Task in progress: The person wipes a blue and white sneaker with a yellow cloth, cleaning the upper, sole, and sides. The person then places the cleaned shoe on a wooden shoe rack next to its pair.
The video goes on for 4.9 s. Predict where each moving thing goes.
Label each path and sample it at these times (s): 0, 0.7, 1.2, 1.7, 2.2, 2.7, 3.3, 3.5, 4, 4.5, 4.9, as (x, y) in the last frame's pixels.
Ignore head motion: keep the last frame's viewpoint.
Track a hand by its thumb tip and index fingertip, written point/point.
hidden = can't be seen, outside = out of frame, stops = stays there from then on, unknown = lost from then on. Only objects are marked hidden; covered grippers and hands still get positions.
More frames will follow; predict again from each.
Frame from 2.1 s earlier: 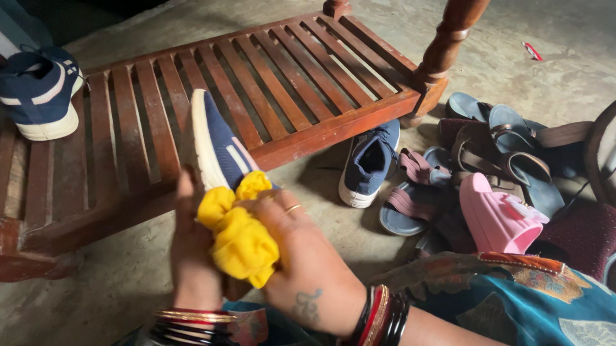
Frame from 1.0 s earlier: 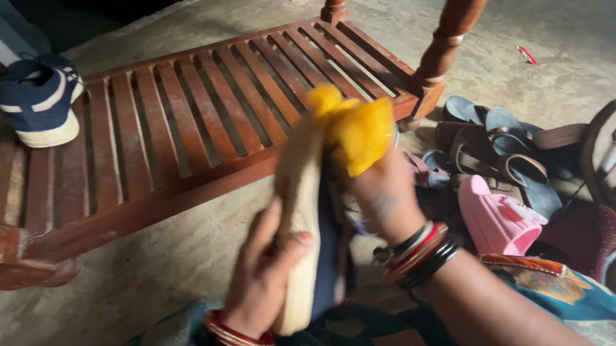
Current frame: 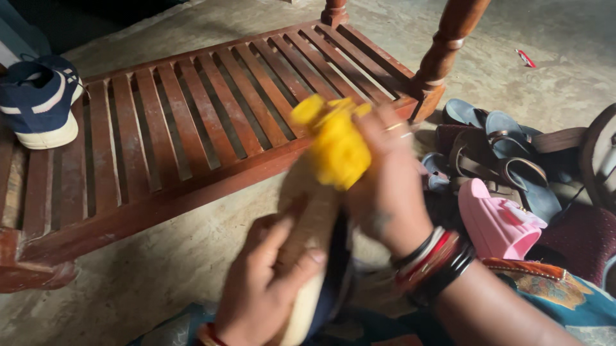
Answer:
navy sneaker with cream sole: (316, 235) (316, 227) (254, 173) (261, 216) (306, 229) (215, 170) (225, 204) (243, 206) (274, 214) (257, 202) (247, 217)
yellow cloth: (335, 142) (384, 117) (254, 240) (288, 184) (356, 134) (220, 271) (310, 197) (307, 196) (328, 179) (303, 186) (285, 212)
left hand: (316, 257)/(296, 211) (317, 264)/(300, 206) (250, 223)/(222, 181) (257, 235)/(243, 195) (298, 242)/(283, 197) (184, 200)/(193, 168) (185, 182)/(229, 158) (194, 195)/(234, 184) (216, 187)/(258, 180) (277, 229)/(242, 199) (248, 221)/(231, 214)
right hand: (361, 109)/(348, 96) (377, 116)/(380, 93) (257, 259)/(258, 203) (282, 206)/(280, 173) (342, 150)/(362, 117) (236, 307)/(215, 261) (283, 215)/(292, 170) (278, 223)/(290, 151) (313, 157)/(311, 134) (281, 199)/(300, 159) (296, 227)/(288, 194)

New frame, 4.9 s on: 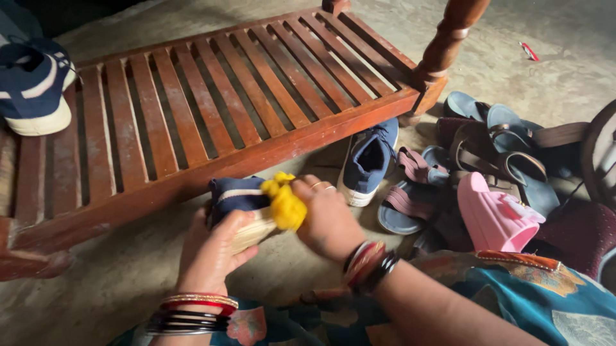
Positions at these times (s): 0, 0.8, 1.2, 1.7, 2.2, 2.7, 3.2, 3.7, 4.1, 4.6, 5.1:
navy sneaker with cream sole: (245, 207) (263, 207) (252, 201) (264, 211) (257, 210) (256, 205) (269, 208) (283, 208) (276, 211) (285, 153) (273, 165)
yellow cloth: (284, 202) (311, 187) (276, 199) (332, 195) (298, 203) (290, 211) (325, 197) (324, 149) (344, 179) (260, 189) (382, 73)
left hand: (246, 210)/(229, 203) (267, 214)/(229, 197) (257, 213)/(228, 196) (242, 209)/(230, 207) (263, 213)/(231, 200) (275, 226)/(244, 194) (276, 228)/(242, 198) (283, 229)/(246, 198) (262, 220)/(243, 206) (218, 194)/(257, 187) (215, 194)/(257, 182)
right hand: (295, 217)/(287, 184) (306, 193)/(312, 187) (277, 217)/(277, 190) (318, 193)/(319, 185) (296, 211)/(304, 187) (310, 210)/(293, 189) (338, 205)/(318, 185) (342, 182)/(332, 138) (347, 195)/(353, 161) (311, 192)/(299, 153) (368, 121)/(379, 74)

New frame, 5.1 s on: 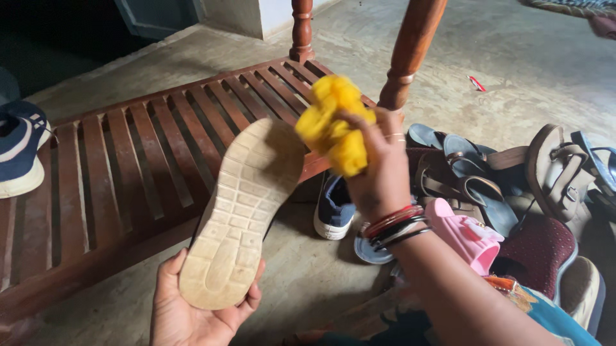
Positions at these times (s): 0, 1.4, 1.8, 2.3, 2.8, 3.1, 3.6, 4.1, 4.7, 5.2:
navy sneaker with cream sole: (241, 213) (288, 223) (269, 217) (255, 194) (277, 259) (239, 201) (261, 177) (279, 232) (222, 195) (232, 192)
yellow cloth: (335, 125) (247, 180) (341, 157) (258, 234) (295, 188) (213, 291) (239, 249) (317, 159) (266, 224) (236, 284)
left hand: (182, 249)/(227, 231) (234, 270)/(276, 253) (237, 274)/(249, 239) (247, 278)/(227, 233) (274, 285)/(250, 249) (234, 268)/(223, 237) (230, 268)/(230, 233) (265, 283)/(245, 238) (222, 257)/(214, 229) (212, 251)/(226, 219)
right hand: (328, 167)/(332, 127) (318, 183)/(285, 192) (353, 168)/(342, 153) (276, 254)/(267, 203) (295, 222)/(302, 161) (249, 310)/(227, 265) (260, 277)/(237, 212) (314, 207)/(329, 135) (293, 245)/(279, 188) (272, 301)/(252, 249)

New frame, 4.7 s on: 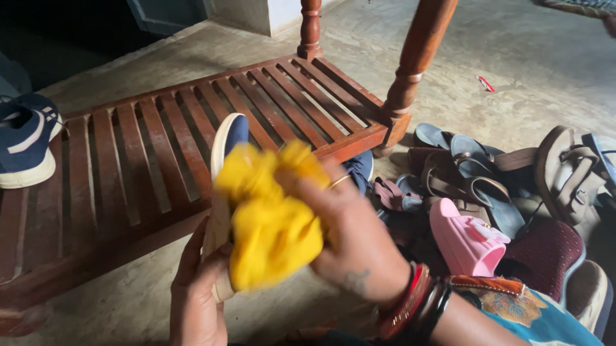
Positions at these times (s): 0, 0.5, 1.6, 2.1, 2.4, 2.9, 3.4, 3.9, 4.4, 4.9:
navy sneaker with cream sole: (226, 187) (235, 185) (229, 200) (207, 194) (266, 215) (222, 196) (230, 201) (261, 213) (178, 191) (141, 194)
yellow cloth: (269, 216) (239, 276) (333, 152) (259, 271) (344, 154) (293, 213) (279, 219) (327, 167) (243, 274) outside
left hand: (226, 250)/(217, 222) (215, 243)/(230, 211) (173, 244)/(245, 228) (165, 246)/(215, 225) (206, 245)/(266, 237) (145, 236)/(215, 216) (172, 238)/(228, 221) (200, 246)/(252, 236) (130, 246)/(177, 214) (116, 267)/(142, 236)
right hand: (297, 238)/(283, 180) (274, 293)/(255, 241) (325, 188)/(350, 132) (302, 214)/(276, 203) (338, 182)/(344, 136) (292, 219)/(284, 185) (284, 231)/(286, 196) (329, 181)/(326, 156) (252, 289)/(251, 233) outside

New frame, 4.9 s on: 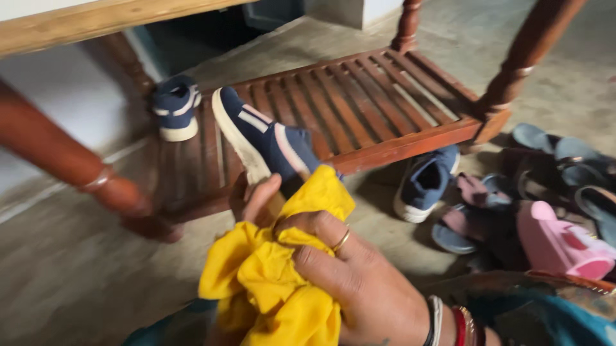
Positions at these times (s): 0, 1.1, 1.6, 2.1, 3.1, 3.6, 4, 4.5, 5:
navy sneaker with cream sole: (268, 149) (172, 135) (161, 151) (165, 165) (226, 174) (265, 173) (309, 192) (347, 203) (332, 177)
yellow cloth: (277, 269) (184, 172) (191, 200) (192, 220) (297, 150) (326, 151) (330, 182) (372, 136) (368, 146)
left hand: (249, 200)/(263, 183) (209, 181)/(193, 173) (188, 183)/(181, 177) (150, 184)/(186, 162) (191, 180)/(231, 163) (229, 178)/(275, 178) (294, 207)/(305, 187) (330, 224)/(319, 196) (311, 209)/(303, 181)
right hand: (288, 301)/(284, 258) (200, 179)/(189, 138) (208, 208)/(194, 166) (215, 233)/(200, 191) (283, 171)/(289, 141) (316, 152)/(317, 131) (336, 220)/(327, 163) (375, 170)/(365, 137) (356, 182)/(347, 131)

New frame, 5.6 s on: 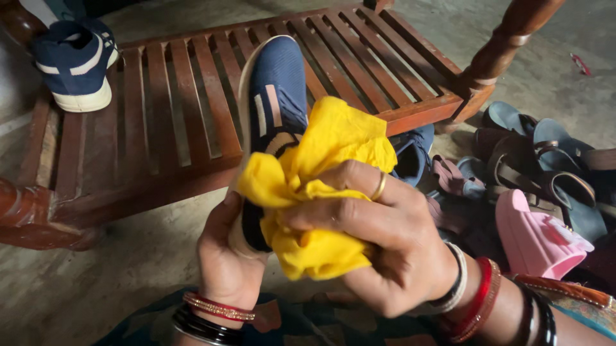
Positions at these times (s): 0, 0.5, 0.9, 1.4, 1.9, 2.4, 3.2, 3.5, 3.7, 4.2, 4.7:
navy sneaker with cream sole: (272, 135) (235, 156) (241, 149) (266, 152) (258, 150) (245, 146) (276, 76) (310, 175) (310, 175) (306, 158) (245, 151)
yellow cloth: (322, 187) (314, 169) (294, 210) (362, 138) (329, 178) (371, 120) (300, 145) (352, 123) (374, 115) (368, 140) (317, 192)
left hand: (225, 194)/(261, 175) (188, 190)/(248, 167) (195, 190)/(246, 166) (206, 189)/(275, 175) (228, 193)/(248, 166) (210, 186)/(239, 168) (260, 200)/(263, 174) (281, 213)/(278, 178) (279, 208)/(281, 174) (237, 198)/(283, 187) (202, 200)/(247, 170)
right hand: (334, 257)/(301, 218) (333, 220)/(303, 188) (305, 269)/(277, 232) (362, 158)/(362, 116) (328, 244)/(277, 180) (388, 165)/(387, 87) (345, 225)/(298, 185) (347, 180)/(332, 138) (367, 149)/(366, 103) (357, 172)/(353, 135) (307, 245)/(297, 182)

